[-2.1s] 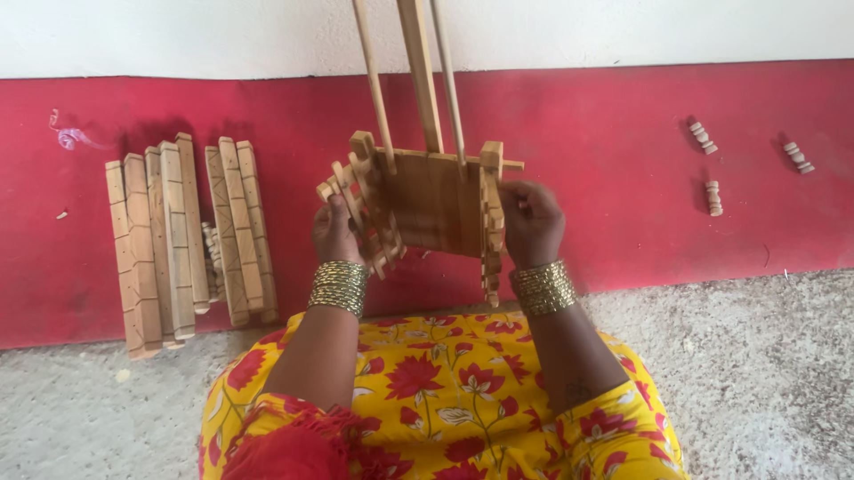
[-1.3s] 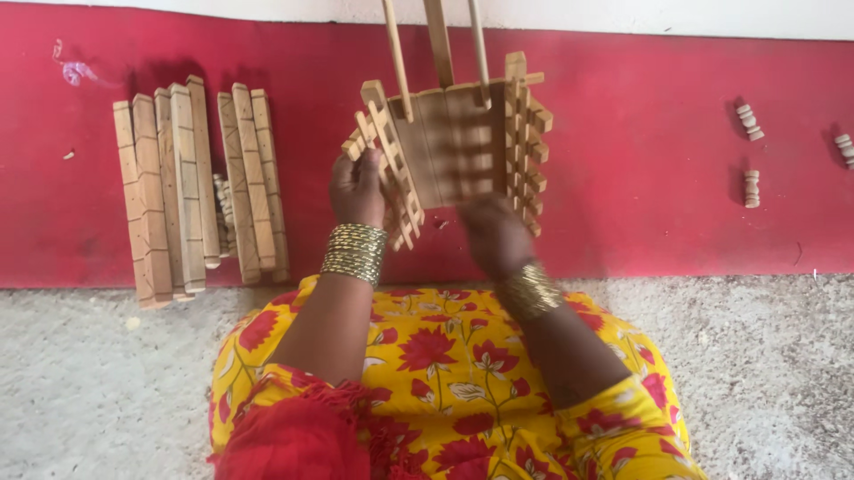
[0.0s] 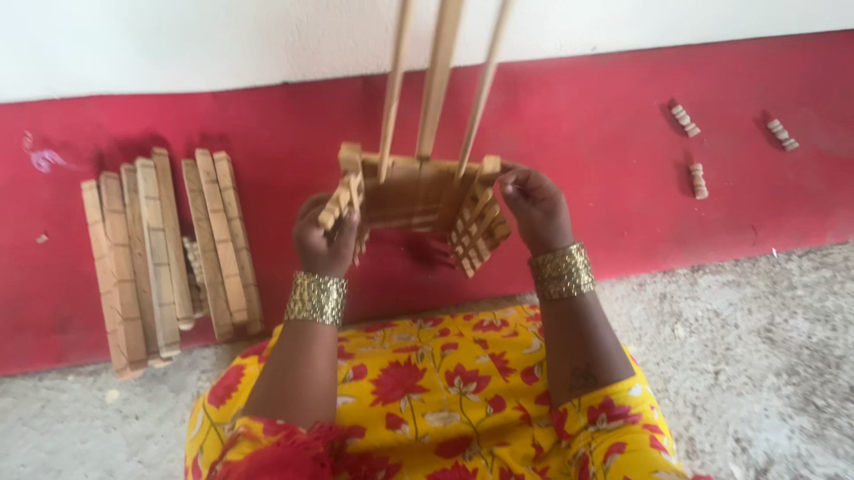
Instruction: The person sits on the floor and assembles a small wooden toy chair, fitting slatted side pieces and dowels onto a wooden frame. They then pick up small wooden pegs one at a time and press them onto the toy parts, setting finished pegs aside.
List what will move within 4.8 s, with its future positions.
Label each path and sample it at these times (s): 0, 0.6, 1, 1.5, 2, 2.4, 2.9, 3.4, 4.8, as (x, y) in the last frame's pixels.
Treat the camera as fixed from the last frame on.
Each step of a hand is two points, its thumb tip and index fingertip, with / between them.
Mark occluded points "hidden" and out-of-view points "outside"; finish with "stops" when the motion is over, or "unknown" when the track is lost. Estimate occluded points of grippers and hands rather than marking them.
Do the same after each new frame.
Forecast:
wooden toy frame with lattice sides and long poles: (419, 187) (429, 198) (436, 195) (423, 199) (433, 194) (426, 195) (428, 191) (431, 190) (445, 186)
left hand: (351, 209)/(351, 205) (344, 195)/(350, 198) (379, 207)/(375, 191) (389, 225)/(385, 193) (404, 231)/(392, 187) (400, 225)/(389, 181) (394, 233)/(387, 179) (392, 224)/(395, 174) (404, 227)/(401, 174)
right hand: (504, 183)/(500, 181) (504, 192)/(500, 190) (535, 174)/(533, 169) (506, 78)/(491, 68) outside (481, 92)/(475, 112) (489, 68)/(476, 89) outside (431, 149)/(421, 154)

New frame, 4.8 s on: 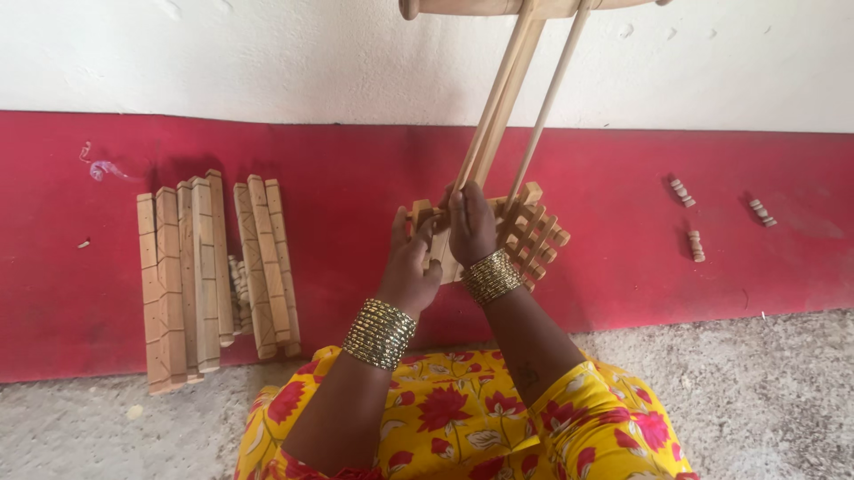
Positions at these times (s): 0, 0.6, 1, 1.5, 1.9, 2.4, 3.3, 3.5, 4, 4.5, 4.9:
wooden toy frame with lattice sides and long poles: (474, 227) (470, 232) (464, 237) (465, 235) (467, 235) (466, 238) (470, 233) (458, 230) (422, 242) (426, 239) (440, 236)
left hand: (433, 261)/(434, 213) (427, 263)/(437, 220) (427, 263)/(430, 219) (431, 262)/(432, 218) (432, 259)/(431, 214) (429, 261)/(436, 215) (439, 264)/(433, 215) (425, 262)/(411, 215) (390, 262)/(367, 231) (398, 261)/(373, 232) (421, 263)/(395, 228)
right hand: (460, 193)/(449, 197) (513, 90)/(500, 67) (466, 177)/(456, 152) (492, 141)/(476, 117) (519, 141)/(500, 149) (489, 168)/(490, 146) (451, 226)/(464, 206) (431, 243)/(440, 218) (437, 252)/(437, 227) (440, 261)/(434, 257) (459, 254)/(455, 245)

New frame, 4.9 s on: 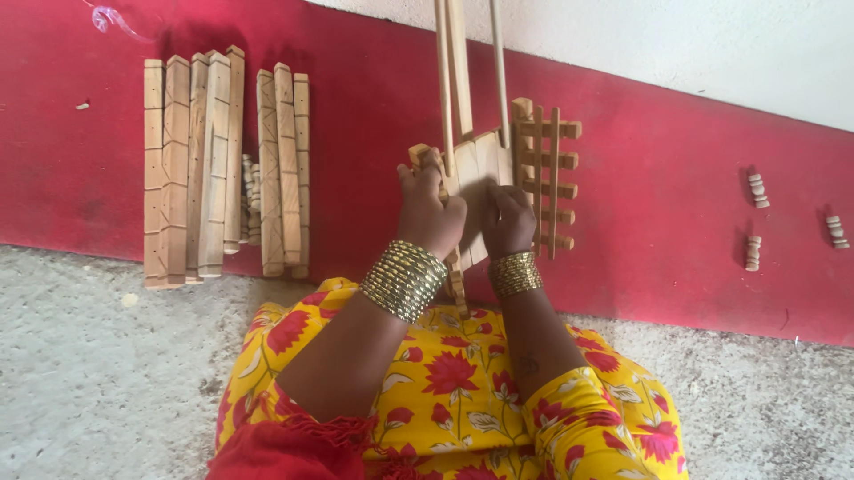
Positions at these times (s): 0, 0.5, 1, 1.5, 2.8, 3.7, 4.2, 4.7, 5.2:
wooden toy frame with lattice sides and long poles: (478, 171) (482, 166) (494, 167) (498, 169) (487, 173) (513, 180) (526, 172) (509, 201) (511, 190)
left hand: (450, 197)/(428, 151) (453, 196)/(431, 147) (464, 199)/(448, 147) (469, 204)/(456, 147) (446, 194)/(433, 143) (454, 197)/(474, 150) (437, 185)/(438, 148) (460, 180)/(380, 129) (476, 175)/(398, 135)
right hand: (491, 196)/(489, 185) (461, 202)/(459, 191) (465, 204)/(465, 198) (486, 195)/(488, 192) (466, 214)/(466, 211) (619, 201)/(611, 198) (584, 226)/(581, 231) (525, 252)/(525, 254) (557, 211)/(554, 205)

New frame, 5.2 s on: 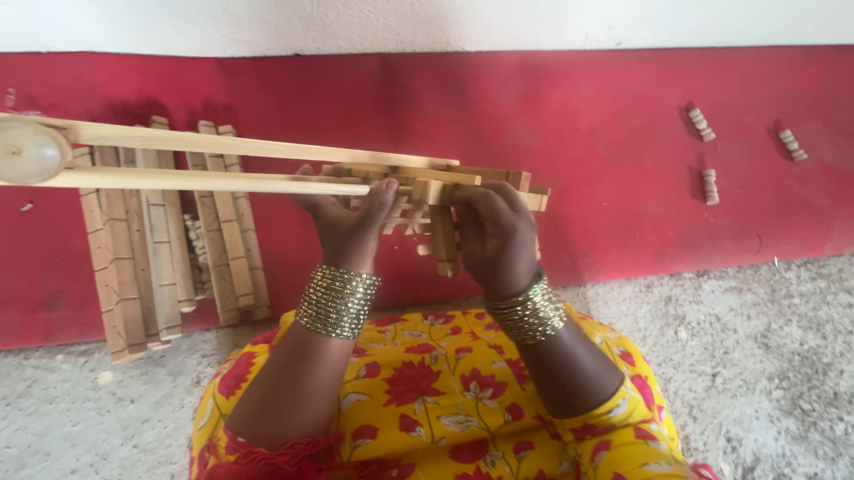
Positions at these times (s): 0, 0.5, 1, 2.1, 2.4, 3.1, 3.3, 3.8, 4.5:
left hand: (385, 183)/(309, 163) (362, 180)/(289, 171) (346, 174)/(273, 176) (358, 187)/(284, 180) (375, 190)/(299, 177) (388, 195)/(312, 176) (392, 197)/(317, 174) (365, 187)/(298, 176) (358, 186)/(293, 173)
right hand: (463, 199)/(458, 195) (467, 188)/(461, 180) (505, 173)/(507, 167) (470, 185)/(470, 181) (504, 174)/(507, 169) (456, 196)/(458, 193) (462, 191)/(469, 189) (458, 202)/(456, 207) (437, 254)/(421, 247)

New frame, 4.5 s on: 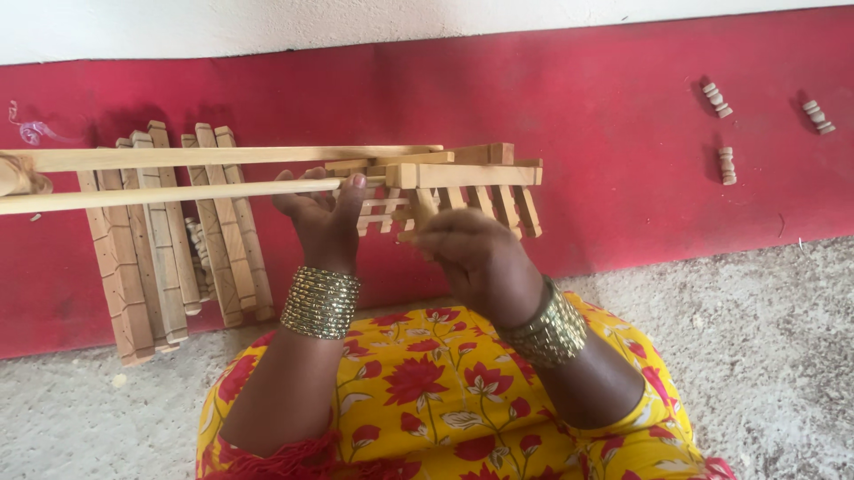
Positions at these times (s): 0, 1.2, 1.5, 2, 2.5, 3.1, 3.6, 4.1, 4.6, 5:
wooden toy frame with lattice sides and long poles: (414, 183) (411, 180) (399, 177) (409, 186) (409, 182) (402, 188) (379, 170) (375, 171) (388, 176) (410, 181)
left hand: (355, 181)/(290, 171) (349, 178)/(283, 172) (335, 176)/(271, 174) (341, 178)/(278, 169) (348, 174)/(283, 172) (328, 174)/(280, 169) (340, 189)/(275, 129) (326, 200)/(274, 125) (331, 199)/(289, 122) (372, 211)/(321, 121)
right hand: (435, 250)/(417, 244) (462, 186)/(459, 182) (442, 222)/(440, 218) (450, 211)/(442, 201) (445, 206)/(440, 207) (475, 236)/(468, 243) (432, 273)/(424, 260) (469, 242)/(472, 244) (451, 197)/(452, 191) (447, 199)/(451, 196)

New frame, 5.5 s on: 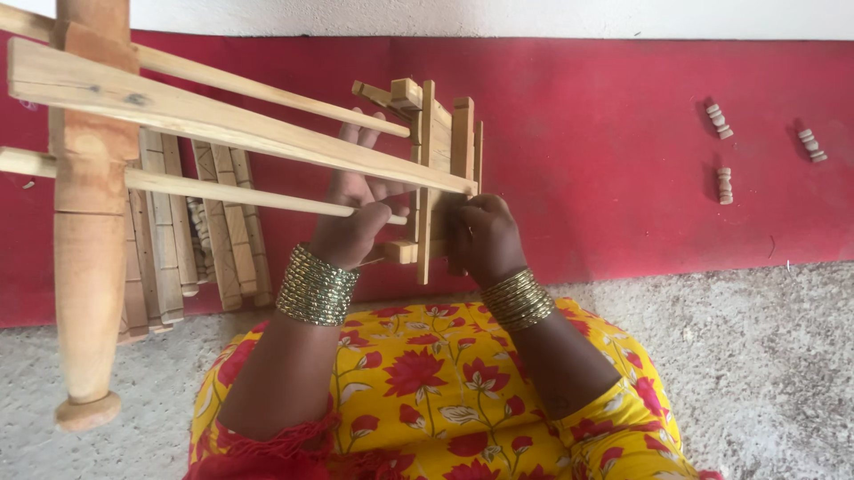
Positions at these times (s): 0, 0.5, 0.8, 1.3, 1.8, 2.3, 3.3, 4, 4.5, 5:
wooden toy frame with lattice sides and long poles: (430, 180) (425, 175) (431, 175) (414, 173) (417, 176) (440, 188) (454, 204) (463, 218) (465, 220) (454, 206)
left hand: (382, 209)/(352, 116) (377, 198)/(344, 114) (393, 200)/(358, 115) (368, 195)/(336, 113) (366, 197)/(328, 110) (381, 214)/(361, 117) (399, 228)/(399, 134) (421, 224)/(434, 156) (420, 224)/(435, 157) (413, 230)/(417, 150)
right hand: (460, 217)/(459, 213) (451, 232)/(454, 230) (463, 207)/(464, 200) (456, 203)/(457, 207) (471, 188)/(470, 186) (470, 189)/(469, 187) (489, 185)/(489, 184) (520, 161)/(522, 160) (540, 150)/(540, 150) (489, 178)/(489, 178)

